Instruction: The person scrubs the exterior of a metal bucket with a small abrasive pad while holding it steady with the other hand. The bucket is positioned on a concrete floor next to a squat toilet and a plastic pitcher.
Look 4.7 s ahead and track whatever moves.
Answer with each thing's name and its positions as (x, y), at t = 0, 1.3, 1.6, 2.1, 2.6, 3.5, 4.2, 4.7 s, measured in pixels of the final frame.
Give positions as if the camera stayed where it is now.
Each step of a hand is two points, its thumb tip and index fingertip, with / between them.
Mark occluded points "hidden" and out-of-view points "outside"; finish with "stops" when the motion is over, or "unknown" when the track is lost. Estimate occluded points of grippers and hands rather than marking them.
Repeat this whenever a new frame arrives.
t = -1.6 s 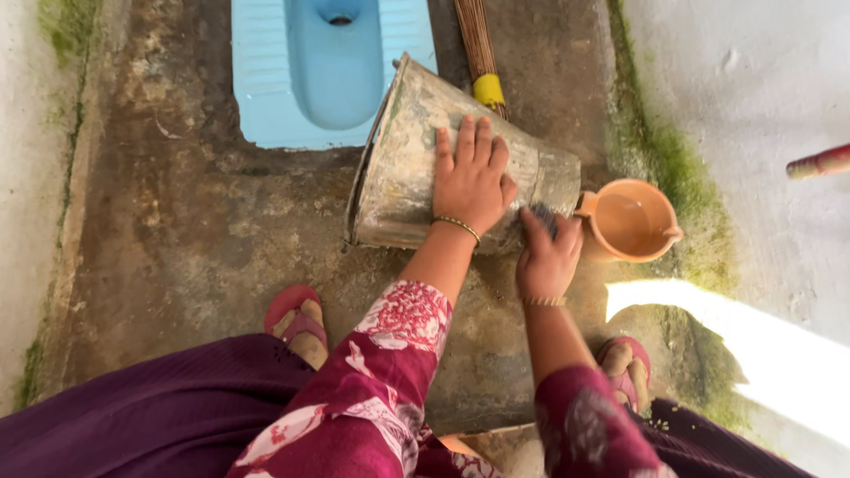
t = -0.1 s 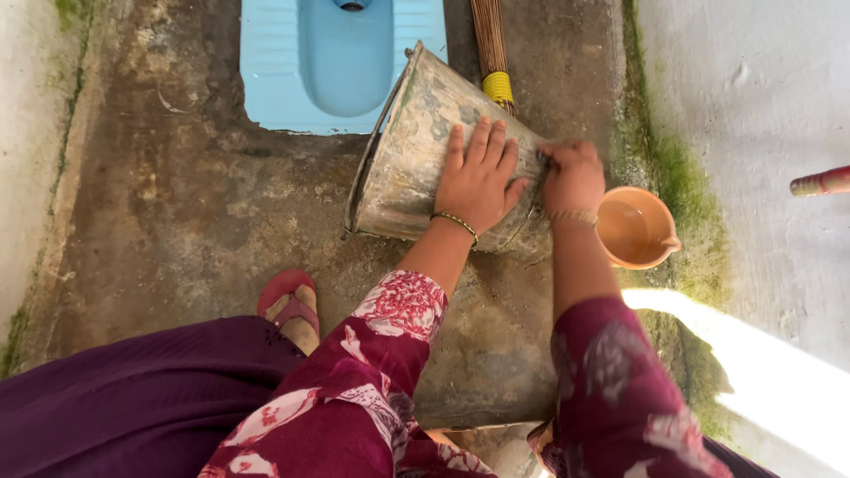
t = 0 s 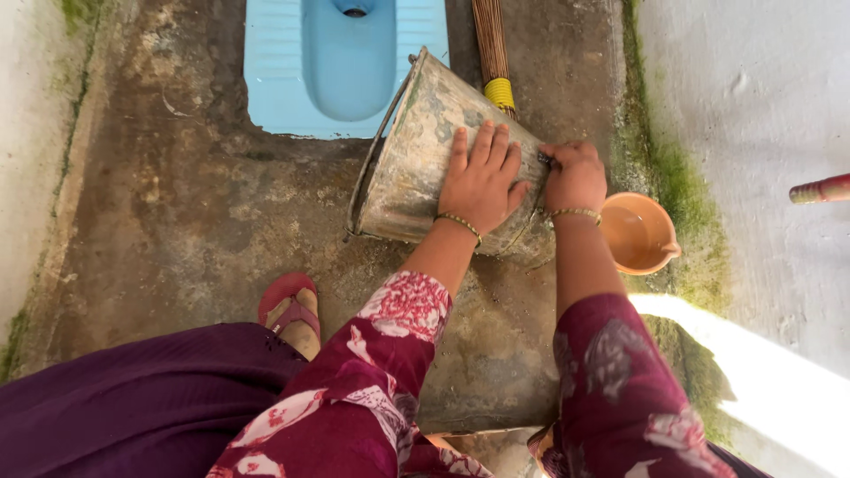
weathered metal bucket: (458, 163) (458, 161) (458, 157) (462, 161) (468, 188) (464, 172) (466, 169) (465, 177)
steel wool scrubbing pad: (547, 161) (574, 168) (551, 229) (572, 184) (572, 194) (547, 178) (555, 186) (568, 181)
left hand: (524, 184)/(513, 143) (525, 175)/(513, 137) (527, 169)/(514, 131) (448, 151)/(419, 124) (433, 138)/(406, 119) (491, 142)/(482, 113) (498, 146)/(486, 115) (492, 154)/(481, 123)
right hand: (558, 164)/(545, 149) (591, 178)/(580, 153) (548, 241)/(547, 213) (562, 200)/(557, 177) (567, 203)/(582, 179) (551, 182)/(545, 172) (563, 193)/(556, 180) (576, 179)/(568, 170)

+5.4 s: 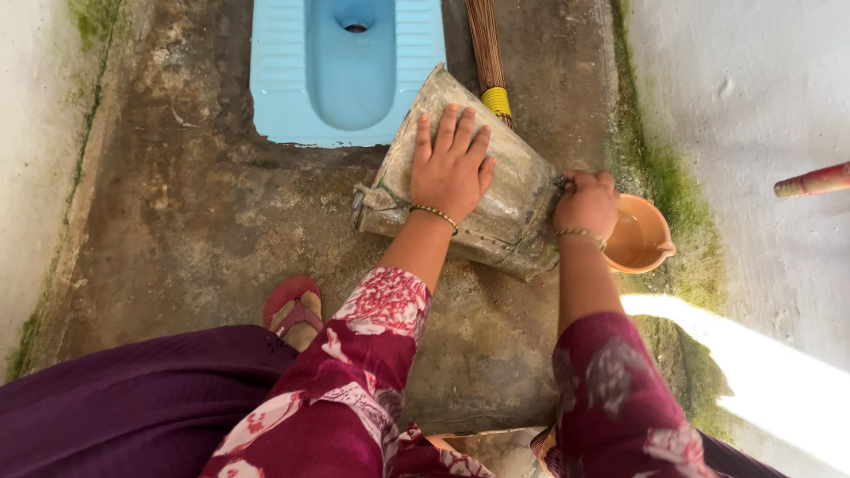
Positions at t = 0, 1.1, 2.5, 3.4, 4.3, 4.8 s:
weathered metal bucket: (465, 181) (465, 175) (468, 167) stops
steel wool scrubbing pad: (563, 183) (544, 195) (525, 225) (530, 226) (553, 226) (567, 219)
left hand: (492, 155)/(483, 126) (490, 145)/(485, 116) (507, 163)/(502, 142) stops
right hand: (573, 183)/(564, 178) (546, 193)/(540, 182) (524, 233)/(515, 222) (530, 239)/(520, 227) (559, 227)/(556, 219) (575, 227)/(567, 214)

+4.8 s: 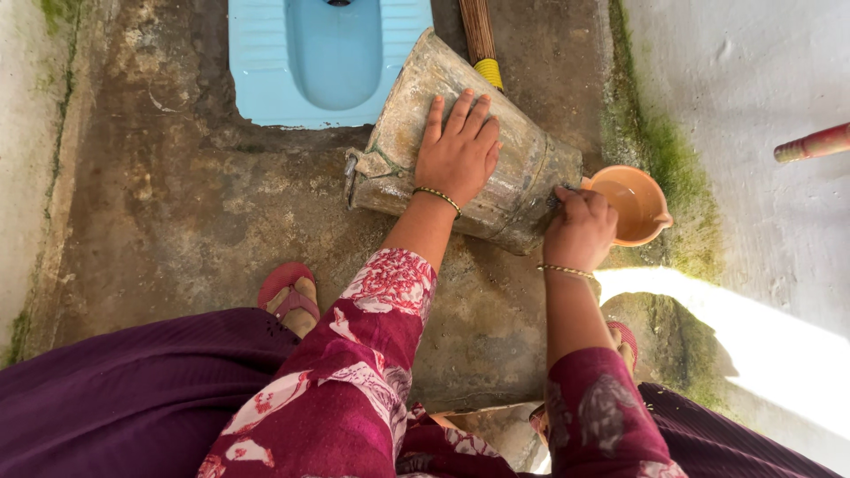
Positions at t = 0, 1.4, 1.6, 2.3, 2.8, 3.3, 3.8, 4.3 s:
steel wool scrubbing pad: (562, 198) (521, 197) (559, 195) (528, 197) (543, 199) (549, 191) (559, 188) (568, 185)
right hand: (570, 206)/(562, 193) (526, 198)/(516, 192) (568, 204)/(561, 189) (538, 195)/(526, 187) (548, 199)/(542, 191) (554, 189)/(552, 183) (569, 189)/(561, 179) (578, 186)/(571, 177)

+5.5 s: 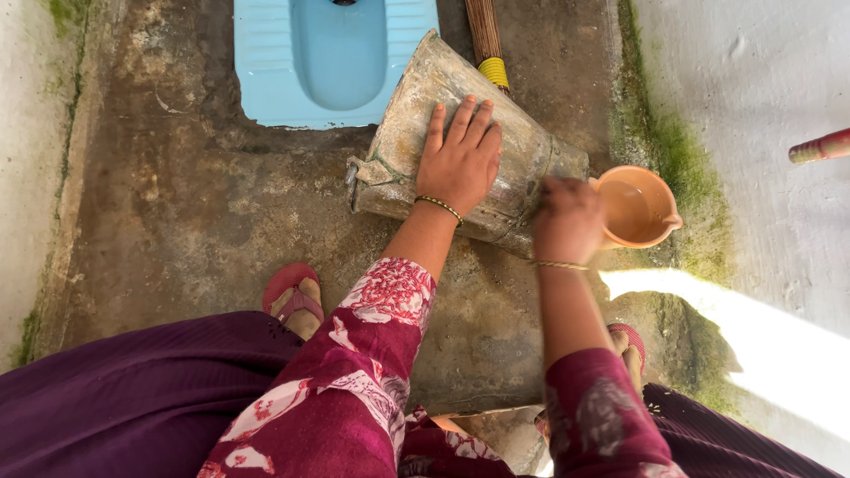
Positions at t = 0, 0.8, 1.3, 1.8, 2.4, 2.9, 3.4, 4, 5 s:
steel wool scrubbing pad: (549, 189) (503, 204) (507, 219) (504, 209) (509, 191) (512, 187) (515, 186) (508, 187) (538, 174)
right hand: (556, 193)/(548, 180) (508, 216)/(496, 203) (512, 232)/(500, 215) (508, 217)/(498, 205) (511, 204)/(502, 186) (510, 199)/(502, 184) (522, 197)/(512, 178) (515, 200)/(506, 181) (545, 180)/(538, 167)

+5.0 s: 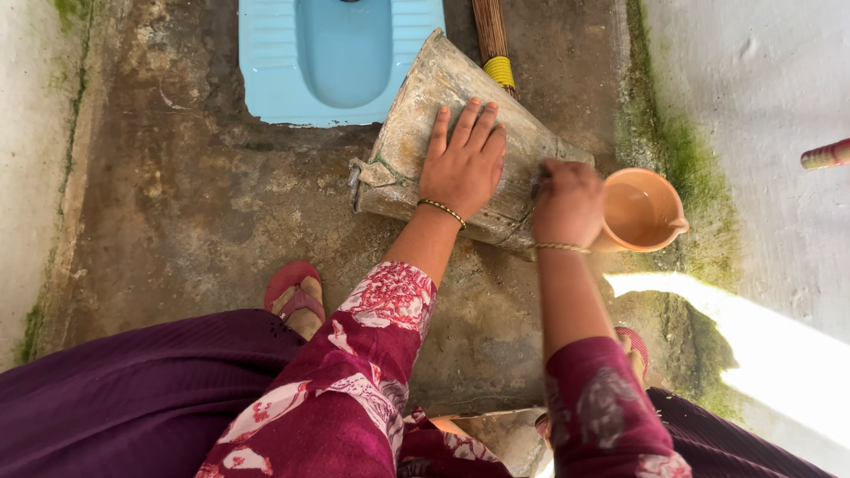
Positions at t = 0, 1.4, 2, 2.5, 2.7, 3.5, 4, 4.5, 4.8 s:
weathered metal bucket: (467, 150) (468, 149) (469, 147) (470, 149) (469, 149) (468, 150) (468, 153) (463, 164) (460, 166)
steel wool scrubbing pad: (545, 175) (543, 216) (549, 208) (525, 201) (578, 191) (531, 190) (551, 185) (557, 197) (553, 208)
left hand: (500, 151)/(499, 126) (501, 148)/(499, 126) (502, 149)/(499, 125) (502, 151)/(500, 126) (503, 151)/(500, 126) (502, 151)/(499, 128) (502, 155)/(499, 132) (491, 173)/(490, 147) (498, 169)/(491, 161)
right hand: (551, 182)/(544, 168) (547, 224)/(538, 211) (549, 210)/(542, 199) (530, 209)/(518, 196) (582, 200)/(575, 185) (535, 202)/(528, 184) (552, 195)/(544, 180) (567, 205)/(557, 191) (554, 224)/(544, 207)

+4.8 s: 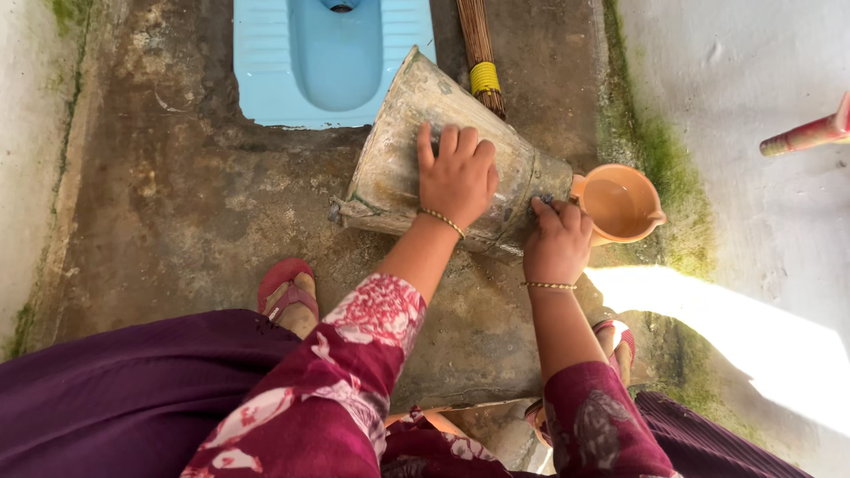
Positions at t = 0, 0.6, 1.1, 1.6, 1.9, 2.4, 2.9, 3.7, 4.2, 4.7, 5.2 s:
steel wool scrubbing pad: (545, 204) (528, 196) (543, 199) (560, 200) (504, 201) (586, 219) (566, 190) (543, 185) (543, 189) (574, 191) (572, 190)
left hand: (488, 166)/(481, 158) (488, 164)/(482, 138) (488, 163)/(482, 137) (489, 164)/(483, 137) stops
right hand: (545, 220)/(535, 203) (536, 209)/(523, 191) (550, 205)/(540, 192) (566, 208)/(559, 193) (508, 216)/(496, 200) (603, 197)/(603, 187) (557, 213)/(587, 175) (535, 202)/(554, 175) (545, 197)/(547, 177) (572, 189)/(582, 172) (592, 188)/(595, 184)

